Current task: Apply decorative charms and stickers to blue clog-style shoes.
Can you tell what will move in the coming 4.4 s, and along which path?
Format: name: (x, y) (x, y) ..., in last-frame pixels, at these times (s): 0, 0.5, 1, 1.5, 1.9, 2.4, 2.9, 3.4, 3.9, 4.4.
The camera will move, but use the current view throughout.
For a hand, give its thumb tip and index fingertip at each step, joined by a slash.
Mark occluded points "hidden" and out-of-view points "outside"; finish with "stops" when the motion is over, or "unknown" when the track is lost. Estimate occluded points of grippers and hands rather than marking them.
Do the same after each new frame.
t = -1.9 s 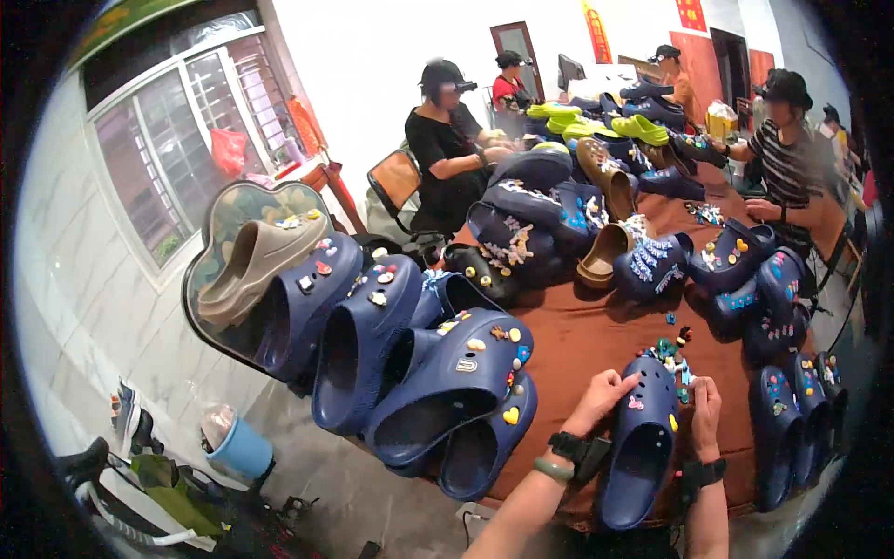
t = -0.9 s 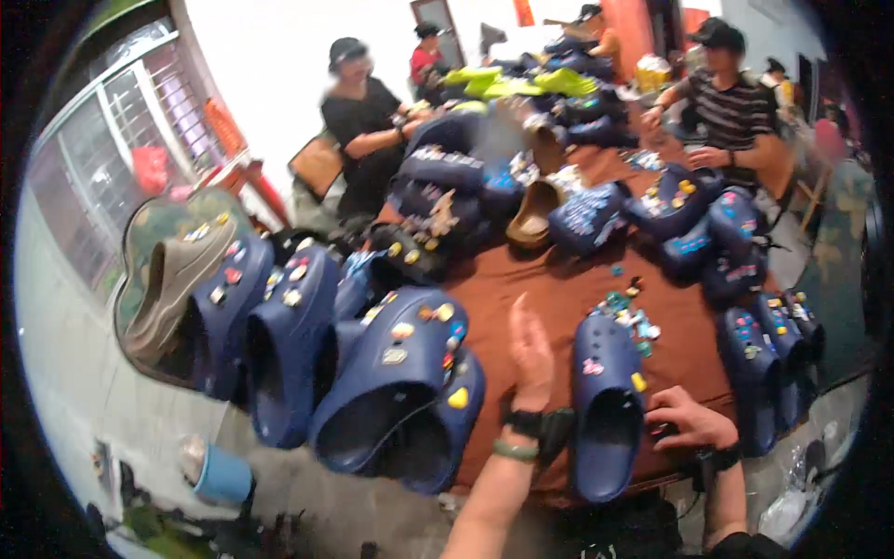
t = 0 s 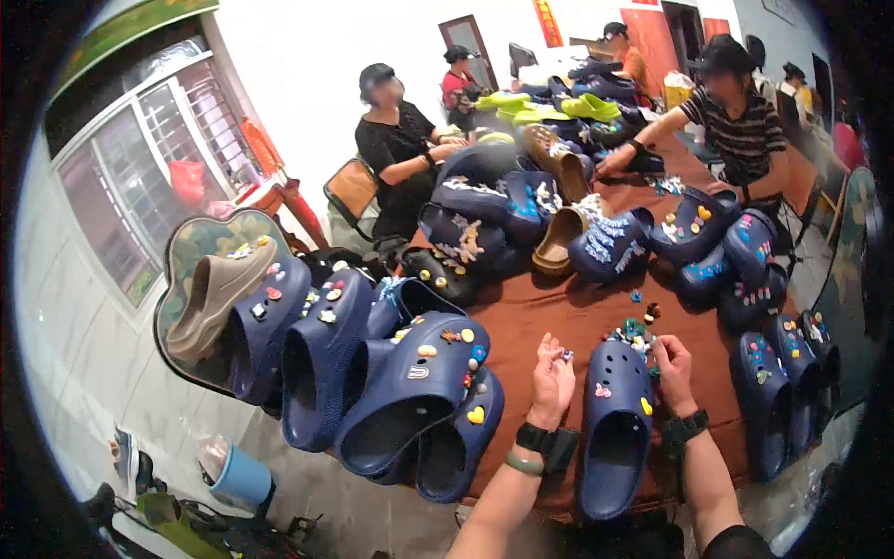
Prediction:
left hand: (554, 350)/(549, 332) (553, 352)/(555, 349) (556, 355)/(561, 368) (585, 386)/(577, 379) (590, 388)/(591, 376) (594, 392)/(600, 374) (576, 379)/(580, 359) (574, 384)/(581, 367) (577, 399)/(586, 389) (592, 378)/(595, 381)
right hand: (655, 342)/(651, 347) (644, 359)/(644, 364) (647, 364)/(648, 368) (633, 358)/(629, 361) (613, 383)/(613, 375) (617, 381)/(619, 377) (598, 376)/(601, 370) (600, 379)/(603, 373) (607, 381)/(608, 376) (614, 376)/(613, 373)

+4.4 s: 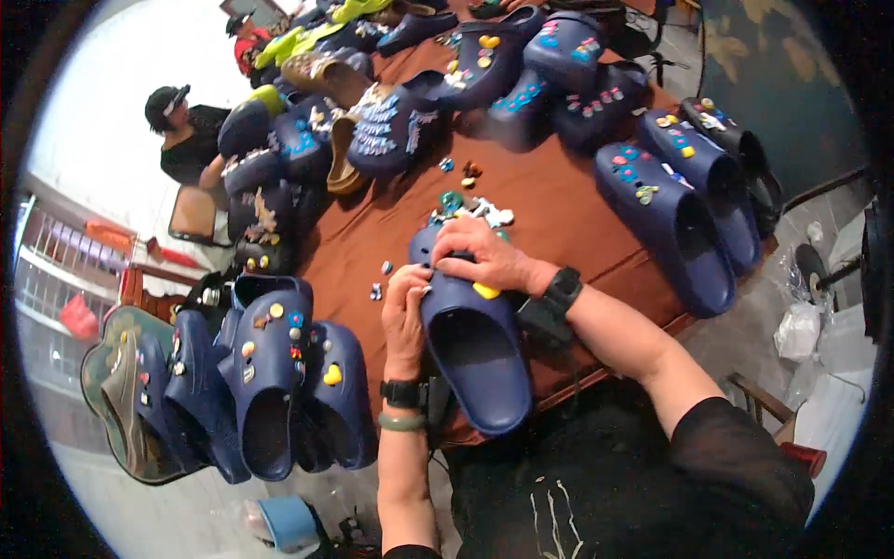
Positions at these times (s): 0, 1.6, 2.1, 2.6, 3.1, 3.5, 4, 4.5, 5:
yellow heart charm: (486, 289) hidden hidden (524, 204) stops
blue Alice banner charm: hidden hidden hidden (487, 191) (452, 245) (480, 273) (487, 282) stops
left hand: (418, 283)/(426, 283) (424, 271)/(406, 255) (412, 273)/(420, 277) (411, 273)/(418, 276) (409, 268)/(418, 271) (408, 272)/(415, 272) (408, 271)/(415, 273) (417, 268)/(414, 270) (414, 266)/(411, 265)
right hand: (443, 268)/(442, 264) (520, 241)/(513, 243) (499, 220)/(500, 204) (496, 202)/(497, 191) (474, 243)/(470, 231) (497, 274)/(484, 258) (502, 278)/(498, 277) (495, 285)/(498, 276) (494, 288)/(488, 276)

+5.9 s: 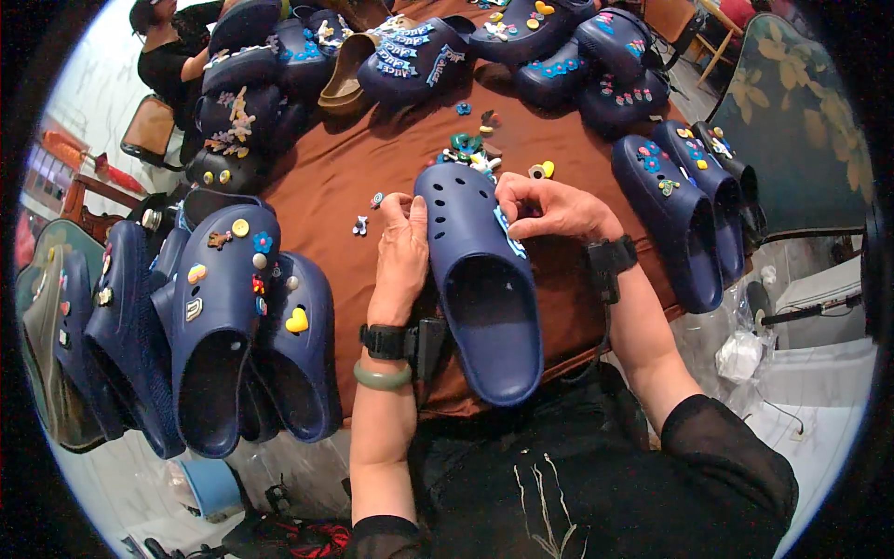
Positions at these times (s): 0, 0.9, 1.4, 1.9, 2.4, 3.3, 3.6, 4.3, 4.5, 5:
navy blue clog: (481, 281) (481, 280) (481, 280) (473, 284) (488, 296) (488, 299) (487, 299) (485, 294) (485, 296) (493, 296)
blue Alice banner charm: (510, 232) (532, 244) stops
round blue and pink charm: (377, 200) (413, 217) (439, 230) (439, 235) (459, 248) (468, 249) stops
green heart charm: (514, 194) (514, 194) (514, 194) (514, 194) hidden hidden hidden (507, 192) (497, 194) (464, 201)
left hand: (416, 198)/(407, 200) (389, 205)/(386, 188) (431, 237)/(431, 223) (429, 248)/(431, 239) (446, 261)/(447, 248) (451, 250)/(449, 242) (454, 253)/(446, 240) (416, 209)/(424, 208) (420, 203)/(428, 201) (461, 214)/(456, 203)
right hand: (511, 240)/(515, 227) (522, 151)/(525, 166) (521, 148)/(523, 165) (512, 148)/(515, 164) (484, 208)/(479, 204) (473, 231)/(467, 220) (474, 229)/(469, 221) (508, 203)/(500, 191) (501, 194)/(498, 182) (473, 196)/(473, 200)

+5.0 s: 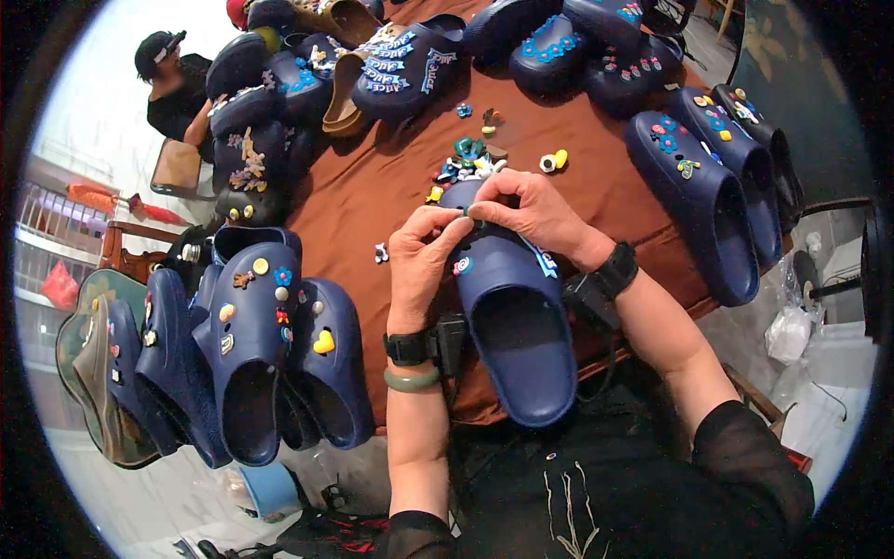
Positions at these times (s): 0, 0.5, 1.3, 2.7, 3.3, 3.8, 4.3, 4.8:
navy blue clog: (510, 303) (512, 301) (515, 297) (514, 315) (516, 317) (517, 315) (522, 306) (528, 309)
green heart charm: (467, 212) (464, 225) (469, 220) (468, 241) stops
small white figure charm: (381, 253) (381, 253) (381, 253) (451, 207) (470, 222) (473, 223) (457, 226) (463, 222)
pink and green charm: hidden hidden hidden hidden hidden hidden (549, 217) (492, 213)
left hand: (467, 225)/(462, 214) (455, 218)/(450, 218) (463, 216)/(451, 205) (454, 207)/(460, 196) (463, 209)/(468, 208) (478, 214)/(472, 202) (444, 223)/(438, 215) (464, 210)/(468, 205)
right hand: (475, 207)/(478, 209) (482, 187)/(484, 185) (481, 223)/(473, 213) (486, 190)/(485, 188) (481, 219)/(484, 215) (491, 180)/(490, 184) (534, 197)/(534, 193) (493, 200)/(491, 205)

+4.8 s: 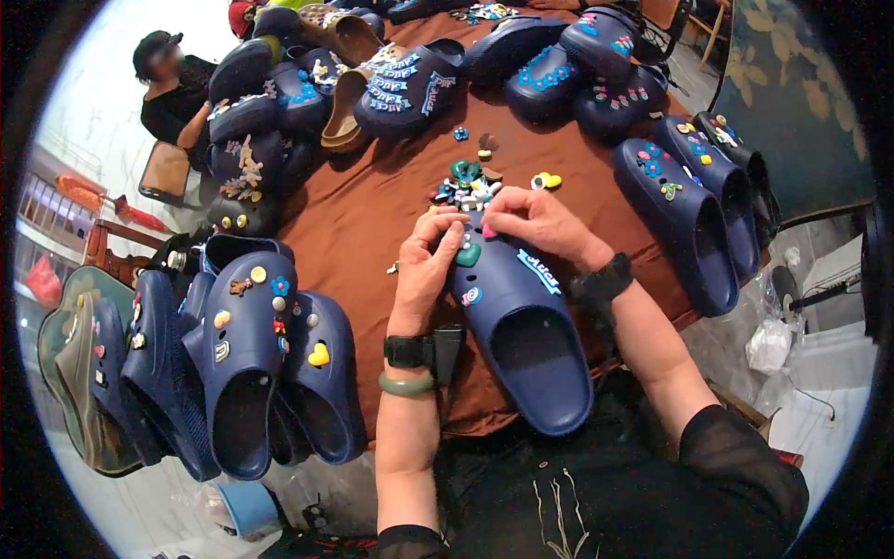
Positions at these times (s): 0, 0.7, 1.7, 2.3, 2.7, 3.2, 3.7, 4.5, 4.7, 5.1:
pink and white bow charm: (394, 267) (394, 267) (394, 267) (394, 267) (407, 266) (415, 223) (472, 227) (511, 237) (514, 238) (502, 240)
left hand: (461, 228)/(464, 223) (486, 229)/(470, 225) (461, 212)/(471, 216) (484, 229)/(469, 212) (397, 251)/(390, 245) (400, 223)/(415, 224) (458, 227)/(457, 234) (459, 219)/(458, 216) (484, 232)/(466, 213) (484, 236)/(456, 207)
right hand: (489, 218)/(486, 224) (484, 215)/(493, 223) (488, 233)/(485, 228) (497, 241)/(502, 238) (513, 180)/(507, 195) (506, 182)/(501, 189) (484, 252)/(481, 227) (517, 238)/(511, 238) (514, 238)/(508, 230) (506, 239)/(507, 236)

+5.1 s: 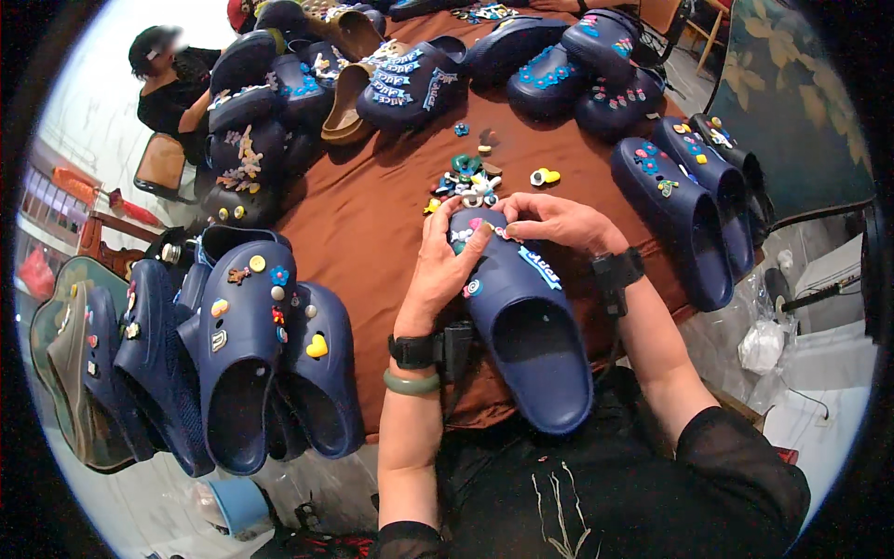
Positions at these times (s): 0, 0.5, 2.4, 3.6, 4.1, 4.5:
navy blue clog: (522, 317) (523, 313) (514, 332) (520, 335) (519, 338) (509, 339)
left hand: (485, 228)/(456, 200) (485, 228)/(463, 210) (493, 245)/(487, 227) (504, 230)/(493, 226) (504, 238)/(500, 242) (504, 243)/(496, 240)
right hand: (506, 232)/(507, 229) (505, 228)/(501, 228) (510, 242)/(500, 240) (517, 241)/(519, 235) (527, 242)/(530, 236) (528, 255)/(528, 248)

